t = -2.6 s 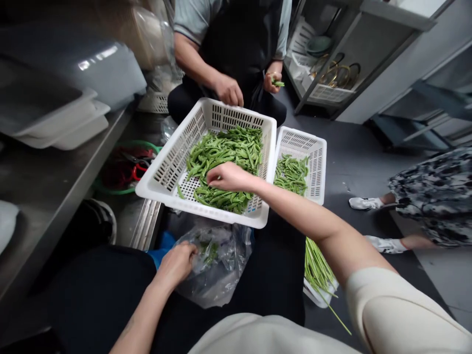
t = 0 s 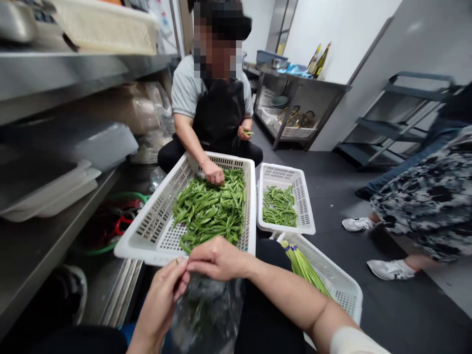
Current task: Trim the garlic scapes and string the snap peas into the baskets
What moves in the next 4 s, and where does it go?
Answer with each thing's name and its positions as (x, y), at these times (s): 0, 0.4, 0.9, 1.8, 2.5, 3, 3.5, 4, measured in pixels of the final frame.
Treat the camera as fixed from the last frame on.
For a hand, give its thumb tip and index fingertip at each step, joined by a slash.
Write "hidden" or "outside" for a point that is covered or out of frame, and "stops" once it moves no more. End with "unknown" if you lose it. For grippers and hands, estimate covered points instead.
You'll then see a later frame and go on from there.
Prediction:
green pea pod: hidden hidden hidden (206, 222) (197, 232) (200, 226) (216, 207) hidden
left hand: (189, 256)/(185, 276) (206, 292)/(206, 314) (188, 288)/(193, 300) (196, 229)/(201, 226) (196, 245)/(202, 241) (195, 222)/(189, 237) (188, 265)/(180, 288) (194, 316)/(196, 325)
right hand: (183, 273)/(193, 278) (197, 214)/(197, 215) (196, 233)/(197, 233) (203, 226)/(203, 230) (195, 225)/(199, 234) (198, 231)/(209, 235) (210, 201)/(209, 202) (184, 243)/(184, 238)

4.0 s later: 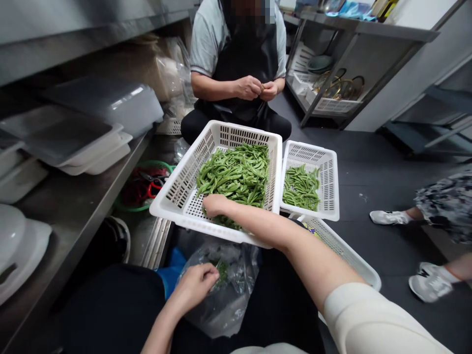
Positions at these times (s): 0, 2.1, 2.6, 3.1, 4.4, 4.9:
green pea pod: hidden (236, 197) (247, 201) (228, 198) hidden hidden
right hand: (205, 212)/(206, 208) (230, 180)/(238, 190) (228, 188)/(228, 194) (224, 208)/(228, 208) (227, 210)/(232, 206) (227, 217)/(231, 214)

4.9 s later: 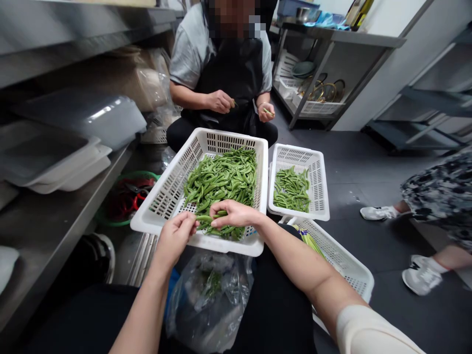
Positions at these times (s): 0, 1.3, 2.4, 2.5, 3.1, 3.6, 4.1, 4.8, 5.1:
green pea pod: (204, 219) (221, 212) hidden hidden hidden hidden hidden hidden hidden
green pea pod: hidden hidden hidden (220, 207) (209, 210) (209, 210) (220, 198) (235, 216) (228, 193)
left hand: (196, 216)/(195, 228) (212, 214)/(204, 230) (198, 281)/(197, 293) (204, 270)/(203, 282) (207, 217)/(207, 217) (203, 213)/(202, 219) (200, 242)/(196, 247) (217, 204)/(210, 219) (205, 202)/(204, 214)
right hand: (209, 228)/(214, 223) (212, 193)/(217, 212) (218, 218)/(218, 220) (219, 211)/(219, 213) (209, 207)/(211, 209) (207, 212)/(209, 214) (218, 191)/(217, 195) (220, 208)/(222, 214) (223, 184)/(223, 188)

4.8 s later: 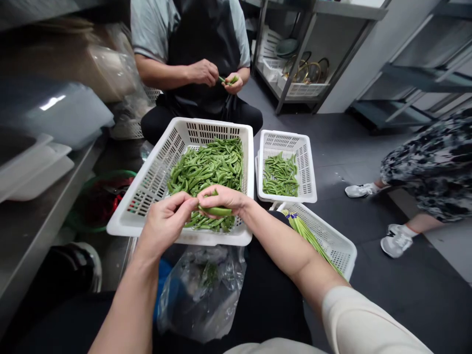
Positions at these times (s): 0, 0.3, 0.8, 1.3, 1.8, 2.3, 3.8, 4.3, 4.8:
green pea pod: (217, 210) (208, 186) hidden hidden hidden hidden hidden hidden hidden
green pea pod: hidden hidden hidden (201, 209) (196, 213) (202, 219) hidden hidden hidden
green pea pod: hidden hidden hidden hidden hidden hidden hidden (192, 217) (208, 196)
left hand: (196, 200)/(189, 217) (183, 199)/(183, 212) (187, 277)/(192, 267) (194, 231)/(197, 235) (194, 227)/(196, 236) (182, 211)/(176, 228) (191, 252)/(194, 257) (190, 221)/(190, 230) (197, 220)/(196, 220)
right hand: (198, 204)/(203, 209) (200, 178)/(203, 182) (216, 224)/(213, 225) (193, 198)/(201, 197) (189, 209)/(188, 212) (185, 218)/(194, 217) (210, 212)/(211, 215) (199, 218)/(197, 219) (206, 184)/(208, 187)

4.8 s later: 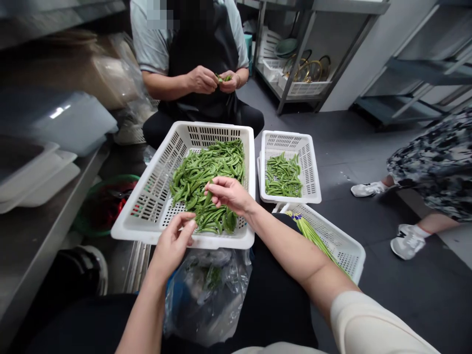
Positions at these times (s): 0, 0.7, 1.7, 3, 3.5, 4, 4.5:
green pea pod: hidden hidden (197, 210) (190, 217) (195, 228) (202, 197) hidden
left hand: (197, 223)/(197, 223) (176, 218)/(175, 230) (200, 222)/(206, 226) (175, 224)/(175, 236) (191, 218)/(181, 237) (182, 242)/(172, 266) (196, 284)/(203, 275)
right hand: (206, 186)/(208, 190) (202, 188)/(202, 194) (192, 195)/(200, 198) (196, 224)/(186, 220) (191, 235)/(195, 234) (187, 180)/(181, 189) (172, 229)/(170, 227)

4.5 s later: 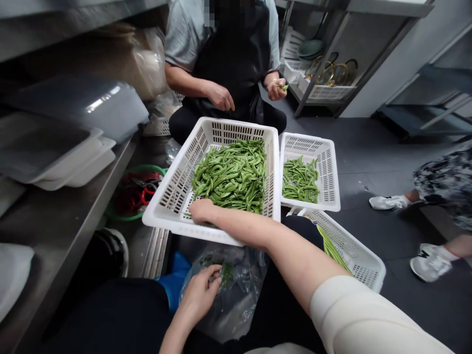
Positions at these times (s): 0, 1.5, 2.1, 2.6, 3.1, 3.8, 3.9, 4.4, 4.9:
left hand: (218, 277)/(223, 270) (215, 216)/(216, 225) (232, 197)/(220, 213) (212, 276)/(217, 259) (224, 221)/(225, 231) (191, 207)/(192, 212) (209, 207)/(206, 219) (217, 213)/(210, 238) (213, 286)/(216, 269)
right hand: (195, 221)/(192, 219) (226, 212)/(220, 207) (227, 198)/(231, 199) (234, 208)/(233, 206) (218, 207)/(226, 208) (229, 210)/(233, 207) (226, 214)/(229, 213) (226, 207)/(226, 209) (214, 216)/(214, 215)

